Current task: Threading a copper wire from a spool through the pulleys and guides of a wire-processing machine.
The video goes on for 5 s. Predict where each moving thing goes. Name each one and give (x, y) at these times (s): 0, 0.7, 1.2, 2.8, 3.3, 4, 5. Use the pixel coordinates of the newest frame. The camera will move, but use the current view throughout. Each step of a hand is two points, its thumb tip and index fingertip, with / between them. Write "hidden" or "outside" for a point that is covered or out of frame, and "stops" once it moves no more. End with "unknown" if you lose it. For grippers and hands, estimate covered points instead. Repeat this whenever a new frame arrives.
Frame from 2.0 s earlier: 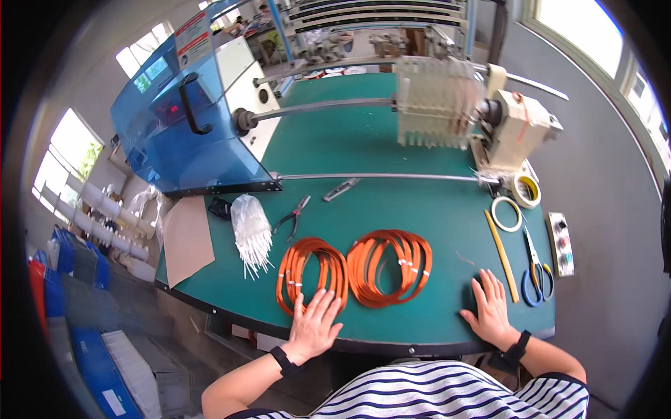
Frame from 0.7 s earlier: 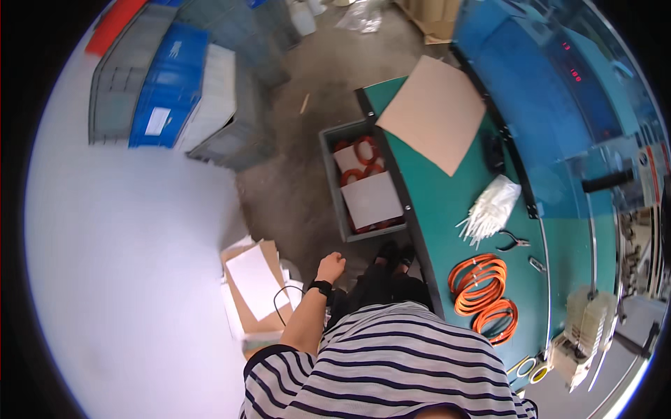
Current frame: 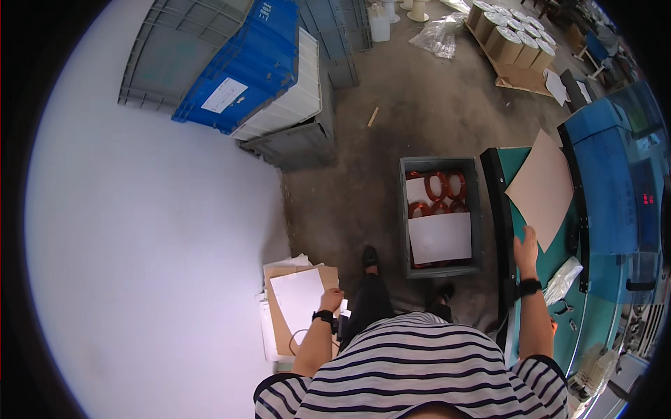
left hand: (341, 292)/(339, 293) (339, 191)/(337, 191) (354, 108)/(352, 112) (514, 63)/(510, 62) (599, 107)/(597, 108) (613, 156)/(611, 156) (616, 192)/(618, 195)
right hand: (514, 238)/(522, 229) (489, 222)/(520, 221) (482, 228)/(515, 230) (566, 111)/(563, 114) (614, 140)/(613, 142) (627, 186)/(625, 188) (619, 260)/(615, 265)

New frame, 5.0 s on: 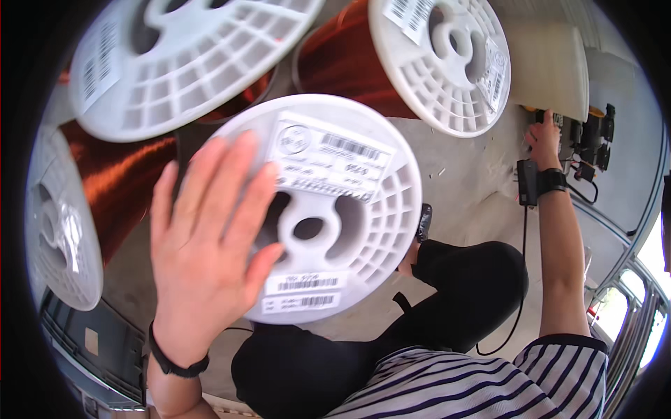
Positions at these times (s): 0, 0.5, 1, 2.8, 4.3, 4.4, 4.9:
white spool of copper wire: (407, 60) (407, 60) (407, 60) (407, 60) (385, 54) (392, 53) (483, 32)
white plastic bucket with a hole in its base: (545, 69) (529, 72) (514, 76) (531, 163) stops
left hand: (261, 242)/(260, 171) (206, 244)/(193, 178) (187, 275)/(202, 192) unknown

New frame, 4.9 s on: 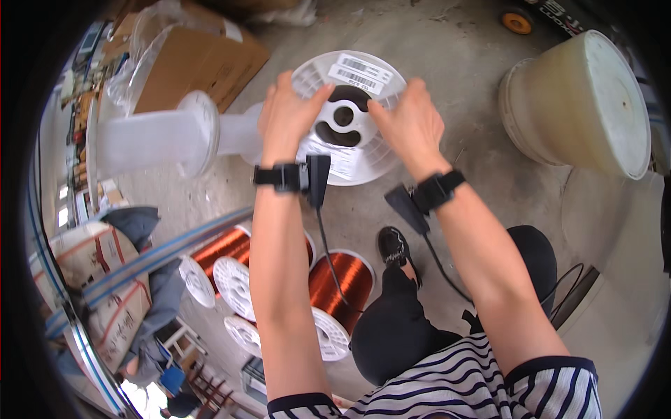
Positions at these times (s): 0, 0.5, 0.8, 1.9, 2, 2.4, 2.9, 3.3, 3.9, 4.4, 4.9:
white spool of copper wire: (343, 117) (351, 56) (346, 64) (342, 70) (362, 66) (403, 37) (404, 43) (410, 38) (415, 26) stops
thin copper wire strand: hidden hidden hidden hidden hidden hidden hidden hidden (430, 76) (376, 95) (393, 76)
left hand: (328, 90)/(288, 79) (404, 69)/(374, 34) (392, 71)/(366, 49) (322, 90)/(287, 85) (334, 83)/(300, 71) (373, 51)/(347, 27) (422, 90)/(398, 51) (416, 92)/(421, 52) (372, 97)/(368, 84) (368, 85)/(364, 86) (390, 65)/(382, 69)
right hand: (374, 111)/(400, 95) (461, 127)/(473, 114) (480, 120)/(477, 124) (335, 38)/(321, 21) (358, 38)/(349, 14) (435, 34)/(458, 15) (440, 60)/(452, 54) (457, 46)/(459, 46) (435, 78)/(434, 77) (387, 89)/(379, 91) (397, 88)/(390, 88)

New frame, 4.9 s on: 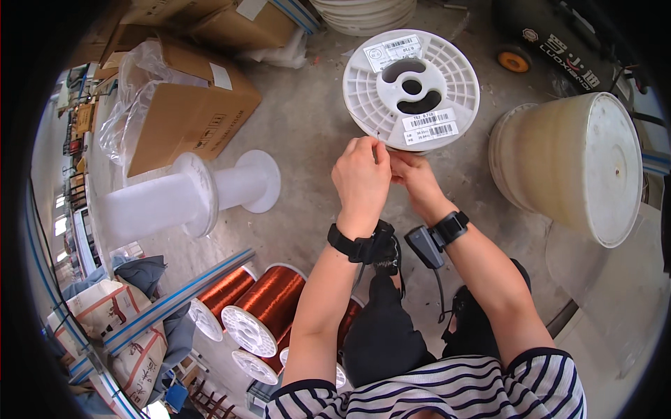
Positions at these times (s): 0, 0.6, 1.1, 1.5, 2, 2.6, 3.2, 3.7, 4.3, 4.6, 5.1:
white plastic bucket with a hole in its base: (568, 166) (568, 166) (568, 166) (568, 166) (568, 166) (568, 166) (561, 138) (519, 81) (489, 61) (443, 34) (337, 52)
thin copper wire strand: (384, 149) (385, 169) (368, 147) (374, 126) (419, 202) (496, 231) hidden hidden hidden (508, 116) (429, 33)
left hand: (380, 144)/(373, 147) (396, 229)/(404, 224) (348, 110)/(349, 116) (278, 69)/(286, 73) (401, 204)/(399, 204) (437, 218)/(439, 214) (592, 226)/(599, 220) (563, 117)/(563, 109) outside unknown
right hand: (388, 158)/(381, 155) (398, 174)/(383, 173) (388, 166)/(379, 166) (411, 158)/(408, 155) (435, 204)/(430, 195) (535, 241)/(534, 239) (553, 215)/(551, 212) (549, 175)/(547, 171) (624, 203)/(624, 203) (513, 145)/(499, 152) (463, 59)/(451, 54)

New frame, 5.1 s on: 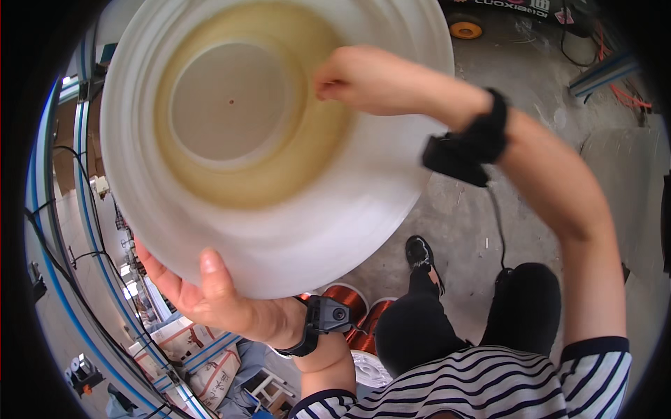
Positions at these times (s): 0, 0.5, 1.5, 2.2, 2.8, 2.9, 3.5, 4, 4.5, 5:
white plastic bucket with a hole in its base: (273, 136) (300, 108) (282, 176) (276, 177) (303, 147) (287, 155) (365, 113) (369, 108) (369, 111) (339, 77)
thin copper wire strand: (308, 96) (653, 209) (250, 110) (249, 110) hidden hidden hidden hidden hidden hidden
left hand: (213, 240)/(151, 218) (223, 230)/(155, 210) (214, 322)/(155, 278) (214, 314)/(163, 277) (264, 303)/(189, 276) (334, 280)/(233, 262) (196, 132)/(205, 121) (224, 146)/(232, 138) (214, 156)/(226, 147) (136, 166)/(163, 136)

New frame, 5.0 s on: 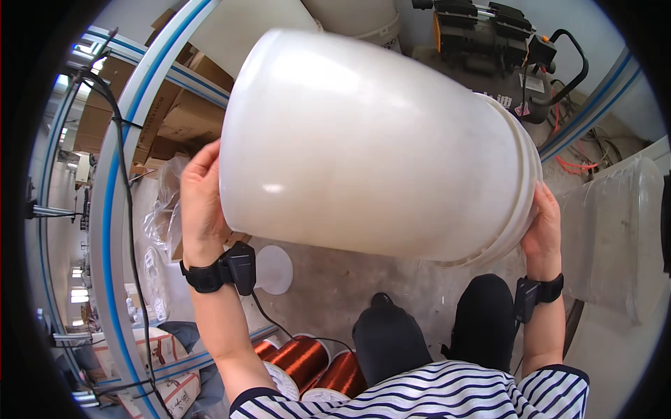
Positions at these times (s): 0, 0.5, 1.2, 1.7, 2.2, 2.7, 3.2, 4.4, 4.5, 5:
white plastic bucket with a hole in its base: (372, 152) (329, 142) (351, 186) (344, 193) stops
thin copper wire strand: hidden hidden (355, 192) (339, 199) hidden hidden hidden hidden hidden (111, 77)
left hand: (228, 153)/(244, 145) (283, 141)/(249, 139) (389, 220)/(386, 217) (372, 230)/(367, 227) (367, 237)/(362, 231) (333, 260)/(329, 264) (360, 223)/(349, 234) unknown
right hand: (534, 183)/(521, 172) (439, 168)/(431, 162) (404, 211)/(406, 209) unknown

